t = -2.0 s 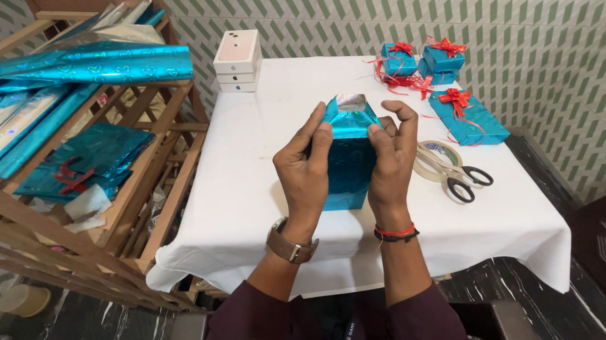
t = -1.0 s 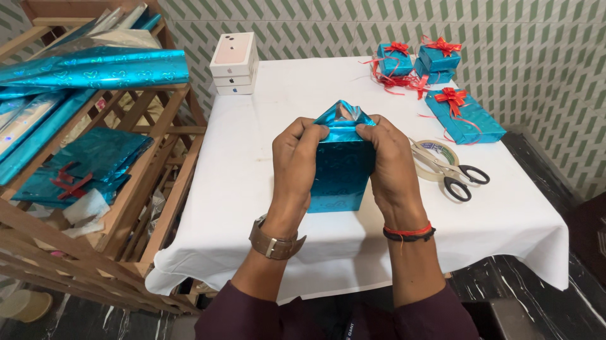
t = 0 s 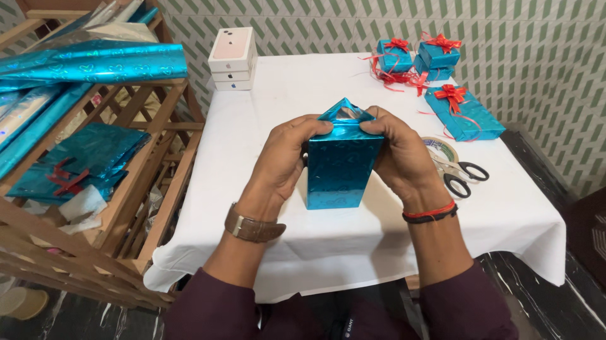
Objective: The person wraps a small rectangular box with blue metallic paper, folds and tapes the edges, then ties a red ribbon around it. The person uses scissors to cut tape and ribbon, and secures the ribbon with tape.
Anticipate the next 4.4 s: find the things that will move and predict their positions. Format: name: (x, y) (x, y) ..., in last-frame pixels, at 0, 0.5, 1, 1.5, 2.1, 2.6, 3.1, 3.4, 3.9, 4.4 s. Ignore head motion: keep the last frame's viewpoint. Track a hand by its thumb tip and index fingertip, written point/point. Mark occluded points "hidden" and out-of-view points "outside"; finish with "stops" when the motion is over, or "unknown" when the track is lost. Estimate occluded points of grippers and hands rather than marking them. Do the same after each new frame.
box wrapped in blue metallic paper: (341, 161) (345, 161) (343, 162) (344, 163) (344, 166) (344, 167) (347, 167) (349, 164) (350, 146) (345, 135)
left hand: (325, 125)/(334, 124) (332, 124)/(340, 119) (329, 128)/(338, 121) (340, 156)/(339, 129) (340, 148)/(340, 136) (341, 151)/(341, 136) (341, 151)/(346, 128) (341, 157)/(353, 134) (345, 146)/(353, 125) (337, 149)/(344, 142)
right hand: (368, 121)/(366, 124) (372, 123)/(370, 121) (375, 125)/(374, 125) (388, 149)/(372, 127) (366, 150)/(367, 129) (365, 149)/(365, 135) (364, 149)/(365, 135) (357, 166)/(375, 121) (339, 177)/(344, 147) (341, 171)/(342, 139)

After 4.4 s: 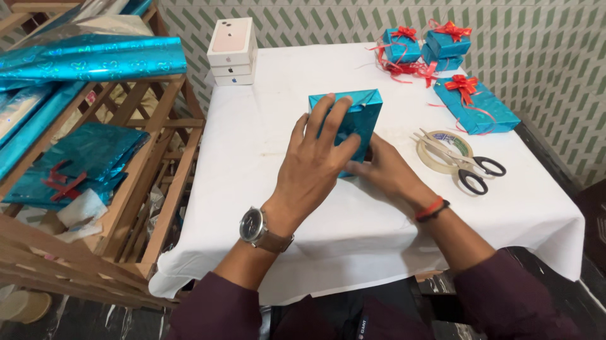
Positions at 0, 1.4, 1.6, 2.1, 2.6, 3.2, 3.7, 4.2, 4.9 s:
roll of clear tape: (445, 151) (449, 147) (453, 133) (399, 166) (400, 161) (409, 164) (382, 182) (383, 173) (398, 169)
black-handled scissors: (466, 165) (466, 170) (473, 175) (423, 202) (434, 214) (444, 200) (423, 213) stops
left hand: (340, 148)/(348, 141) (354, 151)/(344, 150) (351, 148)/(345, 148) (356, 153)/(353, 138) (358, 157)/(354, 142) (361, 156)/(354, 142) (363, 157)/(356, 142) (366, 165)/(358, 148) (365, 167)/(359, 162)
right hand: (343, 169)/(344, 135) (442, 170)/(447, 162) (446, 176)/(447, 163) (416, 201)/(410, 184) (426, 195)/(425, 185) (427, 185)/(416, 179) (410, 193)/(399, 189) (397, 199)/(392, 191) (391, 200)/(386, 192)

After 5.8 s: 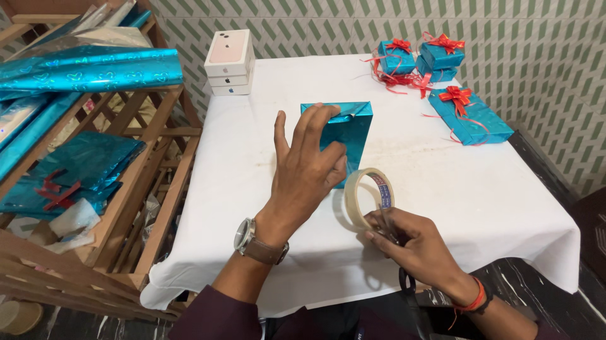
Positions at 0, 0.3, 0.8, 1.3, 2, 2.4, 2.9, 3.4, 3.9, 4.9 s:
roll of clear tape: (369, 199) (358, 199) (353, 198) (348, 196) (348, 191) (349, 190) (349, 193) (352, 192) (355, 194) (358, 192)
black-handled scissors: (398, 246) (408, 249) (439, 196) (439, 194) (398, 185) (392, 188) (424, 193) (361, 248) (351, 228) (352, 224)
left hand: (339, 156)/(335, 161) (342, 156)/(335, 160) (344, 157)/(339, 155) (347, 158)/(341, 152) (352, 160)/(340, 147) (352, 159)/(338, 146) (352, 160)/(337, 149) (354, 158)/(339, 148) (358, 162)/(344, 150) (358, 162)/(344, 151)
right hand: (371, 237)/(369, 222) (378, 231)/(373, 218) (444, 172)/(416, 175) (435, 172)/(411, 172) (416, 194)/(401, 164) (389, 218)/(389, 178) (399, 217)/(406, 194) (404, 272)/(343, 275) (379, 235)/(330, 241) (379, 229)/(338, 236)

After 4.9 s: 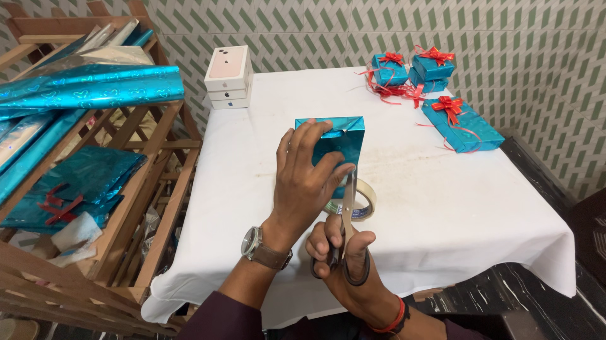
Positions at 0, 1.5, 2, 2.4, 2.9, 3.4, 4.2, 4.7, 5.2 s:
roll of clear tape: (351, 198) (336, 199) (413, 167) (432, 171) stops
black-handled scissors: (345, 229) (404, 192) (441, 174) (452, 175) (457, 192) stops
left hand: (353, 170)/(339, 159) (350, 167)/(337, 162) (353, 170)/(338, 163) (355, 171)/(339, 162) (354, 170)/(338, 165) (356, 169)/(340, 164) (359, 175)/(341, 166) (339, 157)/(330, 155) (332, 150)/(327, 144)
right hand: (374, 234)/(335, 242) (379, 211)/(390, 190) (428, 193)/(448, 175) (443, 199)/(446, 162) (419, 186)/(413, 163) (374, 171)/(369, 163) (380, 180)/(381, 171) (364, 97)/(373, 66) (355, 119)/(360, 85)

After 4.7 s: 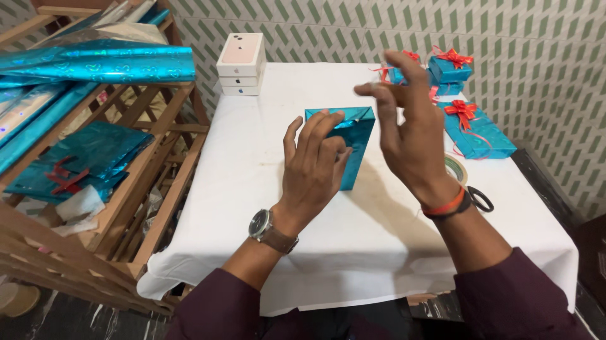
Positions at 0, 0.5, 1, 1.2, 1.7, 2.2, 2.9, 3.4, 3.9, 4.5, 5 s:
box wrapped in blue metallic paper: (342, 145) (344, 150) (343, 152) (341, 153) (338, 152) (334, 152) (331, 155) (332, 155) (332, 153) (335, 153) (339, 153)
left hand: (349, 152)/(340, 148) (343, 144)/(338, 137) (347, 139)/(336, 91) (350, 139)/(349, 115) (347, 136)/(348, 119) (343, 136)/(346, 116) (337, 139)/(344, 115) (333, 139)/(342, 116) (344, 135)/(343, 116) (348, 125)/(340, 111) (343, 136)/(348, 120)
right hand: (380, 90)/(393, 59) (368, 113)/(377, 78) (373, 115)/(379, 82) (373, 115)/(380, 80) (367, 122)/(383, 87) (358, 132)/(359, 118) (353, 141)/(345, 129) (350, 142)/(345, 135) (344, 150)/(344, 147) (345, 155)/(346, 150) (345, 157)/(347, 151)

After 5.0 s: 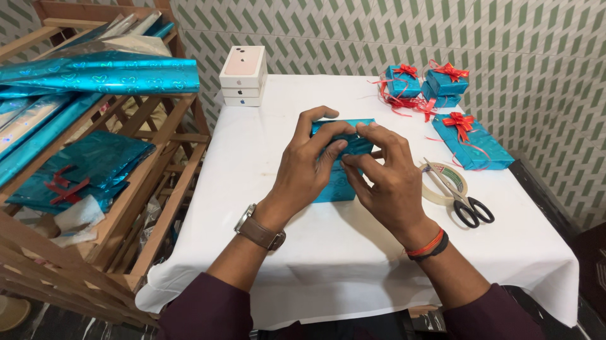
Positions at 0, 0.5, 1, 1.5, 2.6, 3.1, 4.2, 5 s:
box wrapped in blue metallic paper: (339, 161) (337, 160) (338, 169) (344, 171) (326, 179) (330, 184) stops
left hand: (344, 144)/(348, 129) (319, 167)/(314, 150) (321, 174)/(315, 159) (325, 182)/(316, 161) (315, 168)/(308, 162) (306, 178)/(305, 162) (329, 188)/(321, 168) (330, 190)/(321, 169)
right hand: (345, 164)/(347, 158) (359, 194)/(368, 165) (356, 203)/(354, 184) (375, 214)/(359, 168) (338, 239)/(335, 182) (343, 223)/(347, 172) (381, 122)/(388, 108) (389, 120)/(394, 111)

